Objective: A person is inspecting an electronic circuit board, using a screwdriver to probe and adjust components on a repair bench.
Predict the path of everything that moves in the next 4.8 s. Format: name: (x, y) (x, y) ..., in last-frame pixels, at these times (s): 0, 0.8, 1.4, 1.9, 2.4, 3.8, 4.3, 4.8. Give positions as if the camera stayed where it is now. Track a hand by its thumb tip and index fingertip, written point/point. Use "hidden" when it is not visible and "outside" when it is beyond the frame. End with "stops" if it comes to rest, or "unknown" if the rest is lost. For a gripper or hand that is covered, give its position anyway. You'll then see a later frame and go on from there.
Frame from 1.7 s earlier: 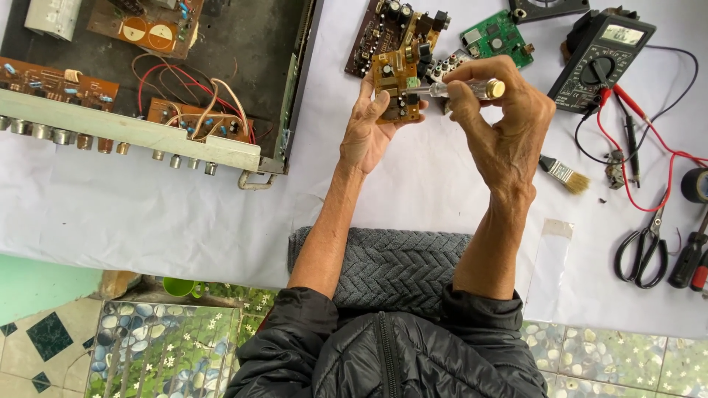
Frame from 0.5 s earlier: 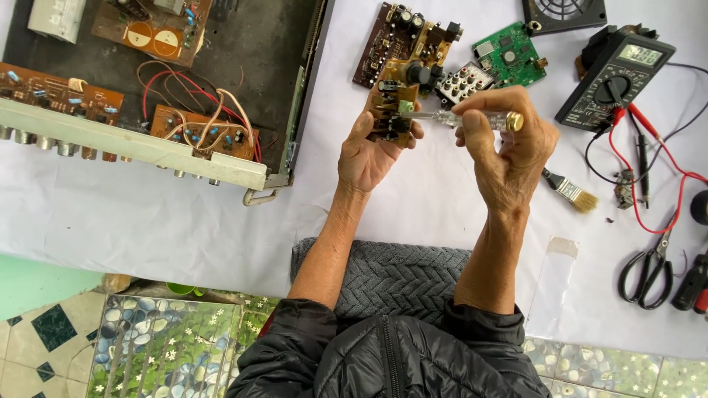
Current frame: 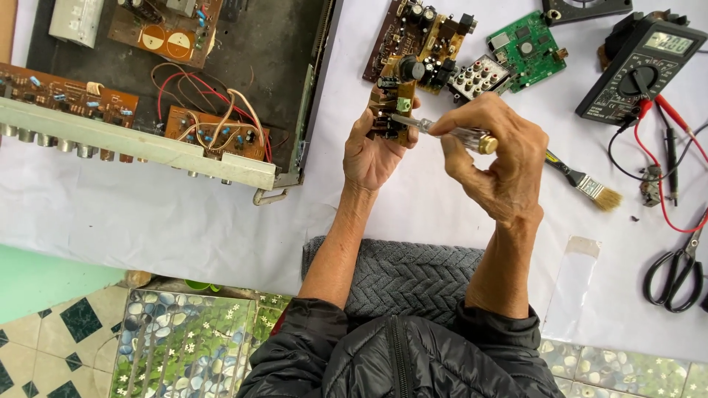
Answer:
small yellow-brown circuit board: (394, 99) (392, 96) (398, 91) (409, 94) (389, 84) (378, 76) stops
clear tester screwdriver with gold cap: (445, 132) (431, 145) (423, 126) (438, 110) (426, 107) (447, 106) (443, 106) (449, 104)
left hand: (369, 110)/(383, 88) (364, 104)/(385, 89) (374, 102)/(393, 71) (390, 108)/(400, 63) (375, 100)/(373, 64) (392, 103)/(355, 63) (390, 103)/(355, 63) (398, 104)/(359, 64)
right hand: (451, 133)/(440, 131) (444, 152)/(422, 155) (412, 128)/(407, 124) (424, 103)/(434, 104) (423, 109)/(419, 102) (467, 121)/(460, 107) (460, 120)/(449, 102) (464, 116)/(454, 101)

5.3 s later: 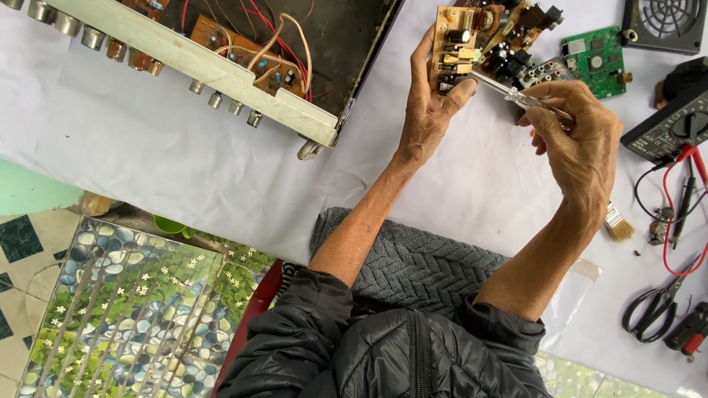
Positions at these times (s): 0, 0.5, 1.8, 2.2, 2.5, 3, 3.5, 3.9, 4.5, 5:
small yellow-brown circuit board: (456, 49) (463, 53) (472, 57) (478, 64) (477, 64) (477, 64) (483, 63) (481, 66) (490, 79) (494, 82)
clear tester screwdriver with gold cap: (521, 98) (526, 102) (533, 101) (531, 105) (529, 95) (615, 98) (618, 93) (622, 97) (616, 94) (639, 95)
left hand: (464, 89)/(436, 32) (481, 90)/(450, 30) (481, 94)/(457, 34) (469, 90)/(462, 34) (465, 83)/(462, 34) (460, 81)/(461, 32) (464, 90)/(464, 43) (459, 90)/(463, 46) (469, 92)/(477, 56) (461, 91)/(479, 61)
right hand: (534, 111)/(529, 97) (534, 112)/(531, 100) (541, 107)/(538, 98) (528, 108)/(545, 96) (523, 102)/(541, 87) (633, 93)/(638, 87) (642, 82)/(632, 87) (644, 87)/(634, 91) (637, 81)/(633, 88) (673, 85)/(660, 91)

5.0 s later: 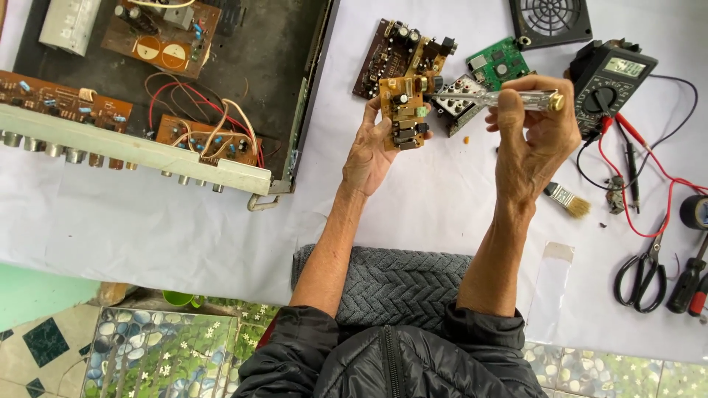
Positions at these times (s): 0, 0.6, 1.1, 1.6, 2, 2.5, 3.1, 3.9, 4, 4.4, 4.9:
small yellow-brown circuit board: (404, 111) (404, 115) (408, 77) (411, 76) (420, 85) (416, 84) (423, 86) (424, 85) (423, 86) (415, 81) (416, 83)
clear tester screwdriver with gold cap: (494, 98) (509, 97) (541, 100) (491, 53) (513, 52) (508, 55) (499, 54) (493, 51) (494, 52) (496, 53) (498, 57)
left hand: (377, 125)/(389, 97) (386, 122)/(391, 102) (382, 79)/(398, 58) (372, 69)/(406, 47) (395, 84)/(412, 64) (390, 94)/(391, 68) (401, 90)/(409, 49) (404, 89)/(415, 48) (403, 87)/(414, 46) (394, 79)/(404, 43) (396, 81)/(406, 45)
right hand: (510, 86)/(512, 91) (532, 93)/(524, 87) (580, 103)/(566, 95) (527, 32)/(511, 36) (563, 30)/(537, 43) (548, 36)/(529, 47) (527, 39)/(511, 49) (526, 35)/(510, 45) (526, 36)/(511, 47) (529, 35)/(512, 45) (529, 36)/(513, 51)

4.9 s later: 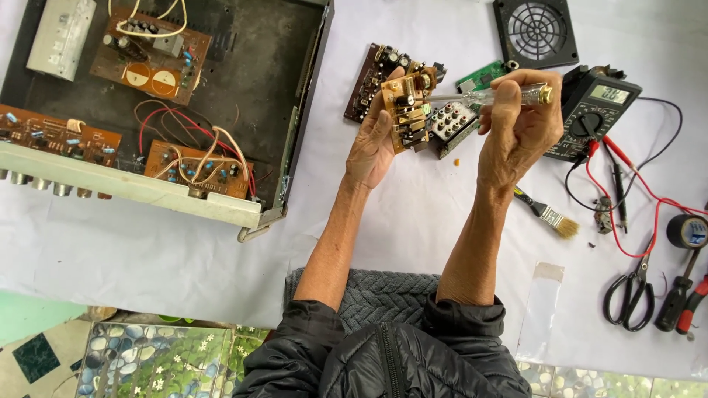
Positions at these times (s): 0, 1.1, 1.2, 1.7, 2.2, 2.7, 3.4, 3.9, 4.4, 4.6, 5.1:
small yellow-brown circuit board: (407, 111) (402, 107) (402, 106) (403, 103) (396, 96) (396, 95) (392, 95) (377, 89) (380, 89) (382, 89) (390, 98)
clear tester screwdriver with gold cap: (487, 97) (475, 98) (472, 98) (464, 100) (452, 96) (446, 97) (434, 100) (418, 105) (429, 98) (427, 98) (439, 98)
left hand: (387, 110)/(397, 73) (386, 108)/(386, 68) (388, 109)/(386, 66) (395, 115)/(392, 80) (397, 111)/(374, 64) (397, 112)/(370, 62) (400, 109)/(365, 70) (395, 105)/(353, 71) (392, 105)/(352, 66) (390, 106)/(353, 67) (385, 107)/(361, 64)
right hand: (516, 80)/(501, 90) (500, 81)/(487, 89) (494, 82)/(483, 89) (482, 84)/(475, 92) (460, 78)/(465, 88) (449, 82)/(460, 87) (429, 86)/(439, 95) (401, 97)/(416, 99) (424, 88)/(429, 93) (425, 87)/(428, 94) (437, 86)/(441, 92)

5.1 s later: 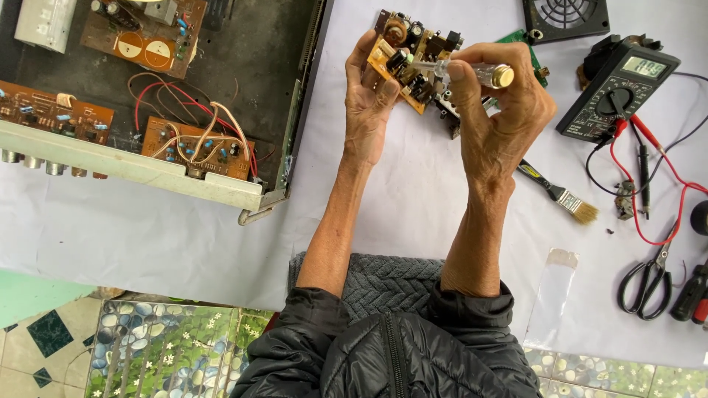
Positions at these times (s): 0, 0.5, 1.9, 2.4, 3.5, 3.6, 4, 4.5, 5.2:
clear tester screwdriver with gold cap: (458, 71) (479, 66) (476, 58) (478, 58) (472, 58) (472, 57) (482, 57) stops
left hand: (396, 82)/(370, 34) (380, 82)/(390, 54) (385, 77)/(388, 38) (386, 78)/(393, 46) (380, 77)/(384, 42) (378, 76)/(388, 40) (364, 71)/(385, 38) (362, 74)/(396, 48) (398, 89)/(394, 52)
right hand: (457, 56)/(460, 64) (496, 44)/(488, 57) (502, 34)/(493, 49) (501, 34)/(492, 50) (493, 35)/(483, 48) (491, 35)/(482, 48) (501, 36)/(497, 45) (493, 37)/(491, 51) (492, 38)/(491, 54)

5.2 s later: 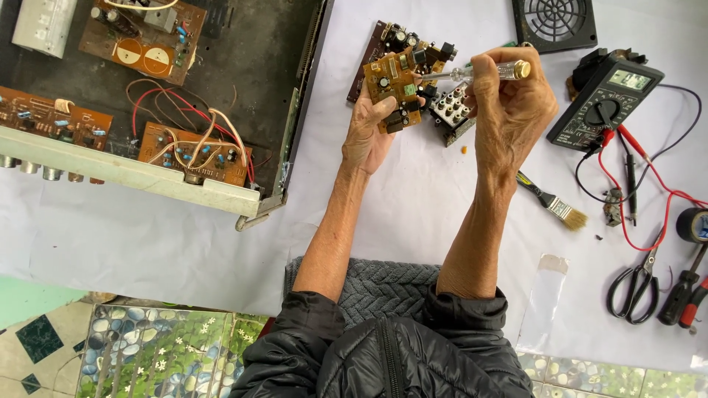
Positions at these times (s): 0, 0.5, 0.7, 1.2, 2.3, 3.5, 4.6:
clear tester screwdriver with gold cap: (475, 73) (474, 76) (467, 81) (461, 81) (474, 76) (456, 84) (458, 86)
left hand: (393, 98)/(390, 62) (385, 93)/(388, 61) (373, 88)/(399, 60) (380, 85)/(394, 52) (388, 92)/(393, 64) (381, 87)/(396, 70) (380, 88)/(395, 60)
right hand: (483, 53)/(482, 68) (484, 56)/(483, 71) (478, 60)/(476, 77) (474, 57)/(474, 75) (482, 55)/(481, 72) (457, 62)/(462, 82) (460, 64)/(463, 80)

